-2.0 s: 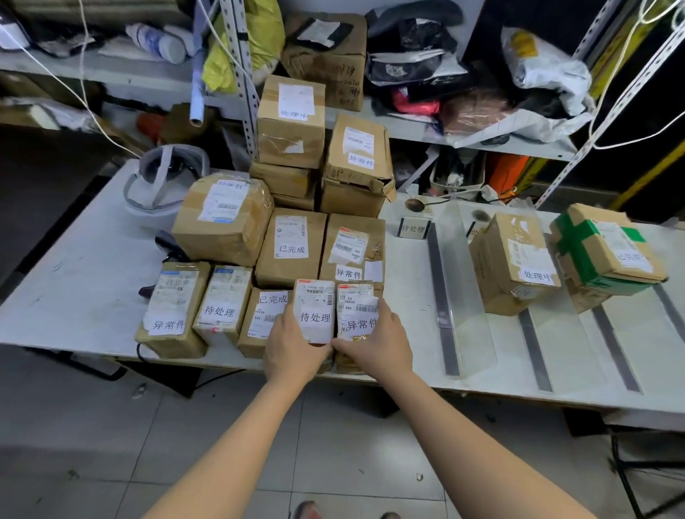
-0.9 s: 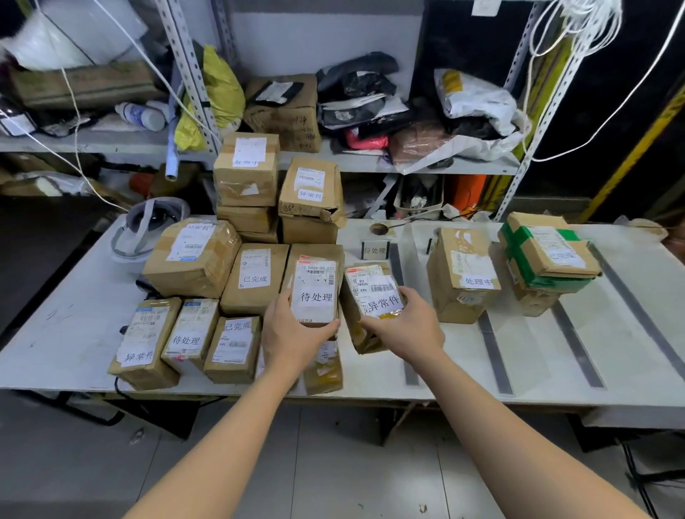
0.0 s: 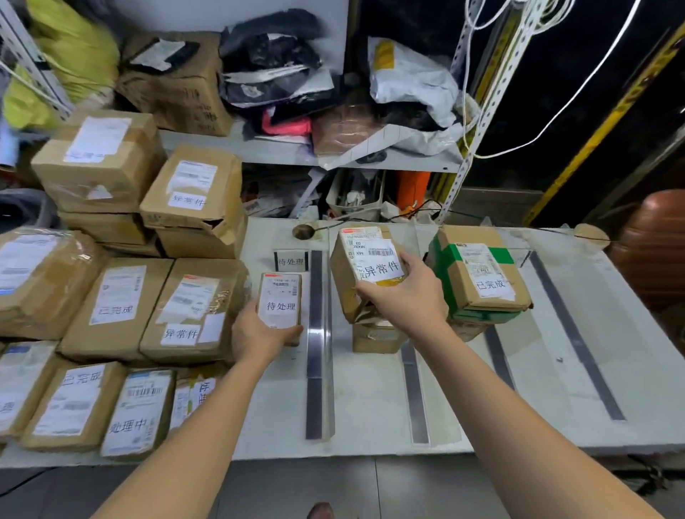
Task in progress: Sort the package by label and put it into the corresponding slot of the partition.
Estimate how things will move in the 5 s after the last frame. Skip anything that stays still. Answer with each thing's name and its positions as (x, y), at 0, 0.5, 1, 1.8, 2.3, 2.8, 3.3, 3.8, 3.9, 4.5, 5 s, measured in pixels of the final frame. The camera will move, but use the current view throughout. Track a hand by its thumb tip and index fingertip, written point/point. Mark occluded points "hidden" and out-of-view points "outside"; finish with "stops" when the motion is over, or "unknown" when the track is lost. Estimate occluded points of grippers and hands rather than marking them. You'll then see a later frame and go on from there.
small yellow-taped box labelled 异常件: (367, 265) (372, 251) (466, 237) (591, 274) (545, 283) (546, 291) stops
left hand: (302, 327)/(274, 306) (306, 322)/(264, 291) (372, 252)/(346, 225) (491, 242)/(455, 218) (464, 247)/(432, 226) (448, 258)/(417, 226) (308, 325)/(264, 275) (62, 411)/(11, 356) (31, 416)/outside (108, 443)/(75, 435) (152, 451)/(105, 440)
right hand: (354, 280)/(391, 248) (363, 263)/(392, 237) (468, 249)/(490, 232) (592, 280)/(601, 273) (542, 298)/(558, 286) (532, 272)/(547, 247) (404, 317)/(406, 268) (211, 379)/(230, 318) (177, 377)/(200, 323) (172, 406)/(202, 369) (151, 457)/(196, 418)

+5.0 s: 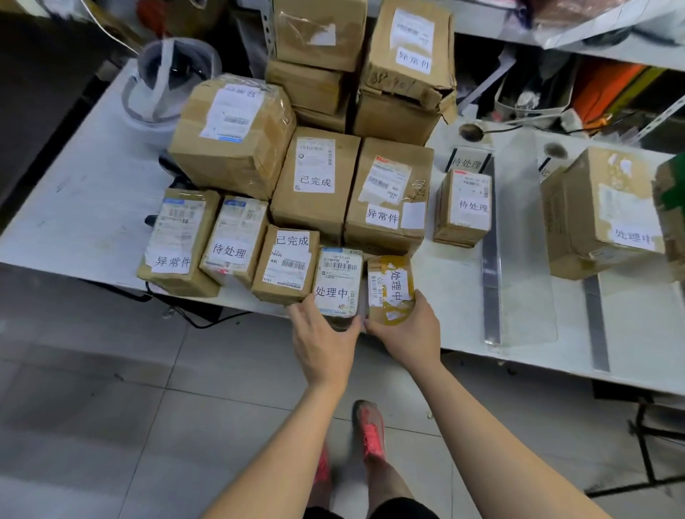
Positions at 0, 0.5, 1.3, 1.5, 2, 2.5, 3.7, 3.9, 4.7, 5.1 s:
small box with blue-marked 处理中 label: (338, 285) (339, 282) (364, 298) (370, 288) (457, 209) (628, 174) (646, 327) (610, 323) (575, 315) (575, 315)
small yellow-taped box labelled 处理中: (390, 289) (416, 286) (440, 285) (453, 277) (581, 231) outside (655, 199) stops
left hand: (359, 318)/(318, 300) (369, 310)/(328, 304) (386, 321)/(356, 308) (395, 316)/(364, 301) (497, 261)/(446, 218) outside/(639, 176) outside/(661, 334) (661, 355)/(620, 328) (667, 295)/(620, 263) (527, 245)/(489, 220)
right hand: (364, 323)/(396, 299) (399, 324)/(425, 296) (430, 329)/(461, 296) (437, 326)/(472, 287) (563, 277)/(627, 245) outside outside outside outside (649, 226)/(639, 183)

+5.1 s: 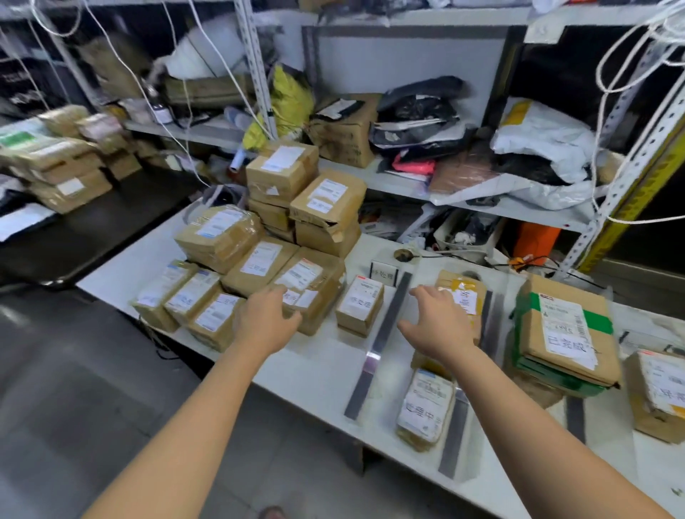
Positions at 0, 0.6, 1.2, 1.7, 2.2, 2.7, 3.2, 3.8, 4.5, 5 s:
narrow box with blue-marked 待处理 label: (192, 294) (192, 294) (192, 294) (192, 302) (189, 305) (184, 306) (232, 293) (312, 339) (337, 340) (337, 347)
small box labelled 已完成: (218, 318) (218, 318) (218, 318) (226, 321) (221, 317) (230, 317) (294, 311) (390, 329) (404, 324) (466, 293)
left hand: (300, 308)/(289, 292) (169, 304)/(163, 299) (192, 312)/(173, 301) (192, 323)/(172, 312) (188, 326)/(172, 309) (182, 324)/(165, 305) (229, 316)/(206, 293) (317, 362)/(292, 337) (344, 366)/(318, 341) (386, 277)/(373, 245)
right hand: (402, 317)/(411, 289) (242, 315)/(263, 292) (194, 329)/(229, 307) (202, 336)/(234, 309) (179, 325)/(231, 306) (193, 337)/(240, 312) (260, 332)/(312, 300) (355, 348)/(409, 320) (370, 337)/(435, 311) (433, 312)/(492, 281)

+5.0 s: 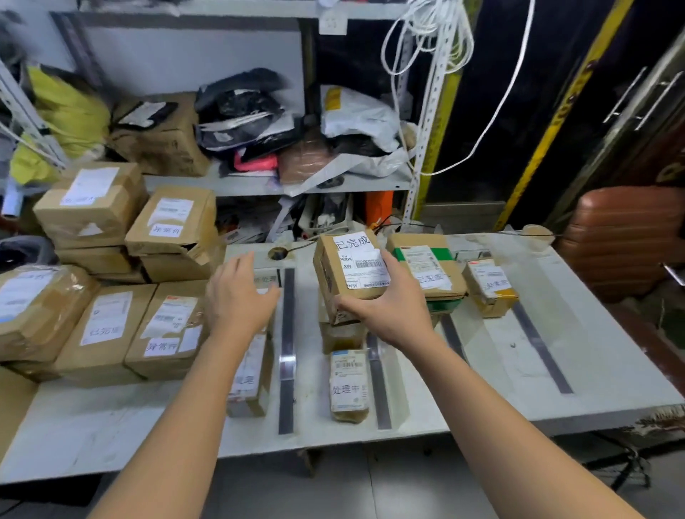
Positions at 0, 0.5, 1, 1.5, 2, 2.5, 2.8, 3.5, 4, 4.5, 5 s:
small box labelled 已完成: (353, 269) (502, 262) (516, 310) (452, 354) (430, 348) stops
flat torn box labelled 异常件: (172, 223) (172, 223) (172, 223) (172, 223) (172, 223) (172, 223) (172, 223) (172, 223) (172, 223) (173, 220) (191, 211)
left hand: (276, 282)/(250, 254) (393, 269)/(367, 245) (424, 291)/(401, 266) (397, 311)/(378, 283) (385, 306)/(368, 274) (357, 316)/(336, 281) (294, 326)/(270, 289) (71, 276)/(50, 245) (124, 231)/(125, 238) (137, 229)/(131, 232) (151, 228)/(153, 222)
right hand: (334, 297)/(369, 250) (494, 281)/(513, 252) (508, 328)/(531, 296) (441, 380)/(457, 346) (417, 374)/(448, 341) (418, 330)/(424, 297) (368, 311)/(370, 271) (179, 274)/(203, 242) (178, 230)/(207, 216) (184, 229)/(212, 221) (197, 230)/(230, 220)

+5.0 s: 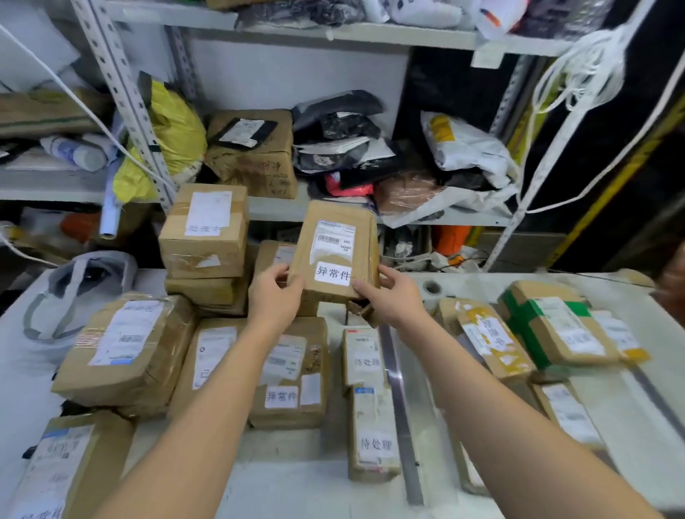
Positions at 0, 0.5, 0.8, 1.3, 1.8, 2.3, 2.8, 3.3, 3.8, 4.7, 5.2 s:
flat torn box labelled 异常件: (335, 254) (426, 286) (527, 285) (667, 306) outside (643, 334) (626, 334) stops
left hand: (300, 273)/(295, 263) (395, 297)/(395, 296) (502, 300)/(501, 299) outside/(669, 312) outside (665, 360)/(650, 349) (649, 364)/(626, 350) (654, 365)/(629, 349) (642, 318)/(608, 293) (332, 373)/(303, 337) (192, 292)/(166, 270)
right hand: (355, 279)/(376, 265) (468, 326)/(488, 306) (582, 333)/(585, 313) outside outside outside (679, 362)/(675, 348) outside/(683, 344) (671, 324)/(655, 291) (406, 345)/(398, 303) (275, 267)/(279, 240)

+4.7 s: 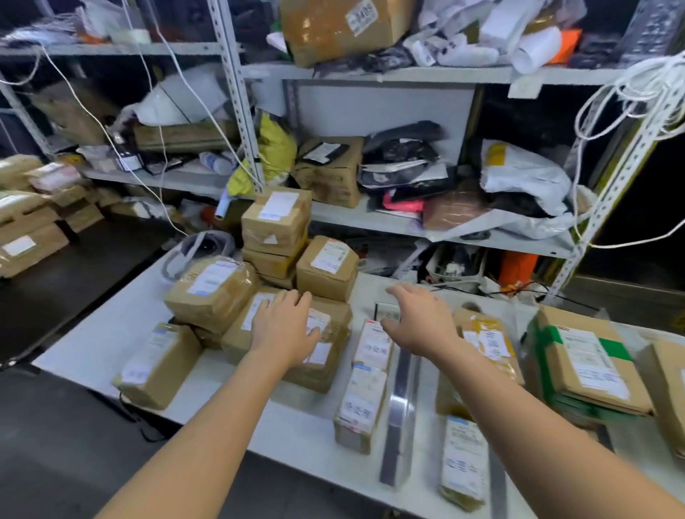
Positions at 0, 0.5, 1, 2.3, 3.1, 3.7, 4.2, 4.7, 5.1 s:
large cube box labelled 处理中: (276, 218) (276, 218) (280, 218) (364, 254) (466, 316) (523, 306) (512, 306) (498, 320) (497, 319)
left hand: (316, 319)/(304, 292) (247, 252)/(237, 236) (255, 210)/(249, 210) (340, 256)/(344, 240) (433, 330)/(417, 298) (510, 314)/(493, 297) (497, 310)/(480, 297) (488, 324)/(466, 308) (483, 320)/(456, 305)
right hand: (379, 314)/(385, 284) (306, 245)/(315, 228) (279, 211)/(307, 211) (378, 267)/(381, 259) (492, 352)/(504, 332) (571, 321)/(570, 308) (557, 317)/(556, 305) (535, 327)/(550, 317) (532, 325)/(552, 313)

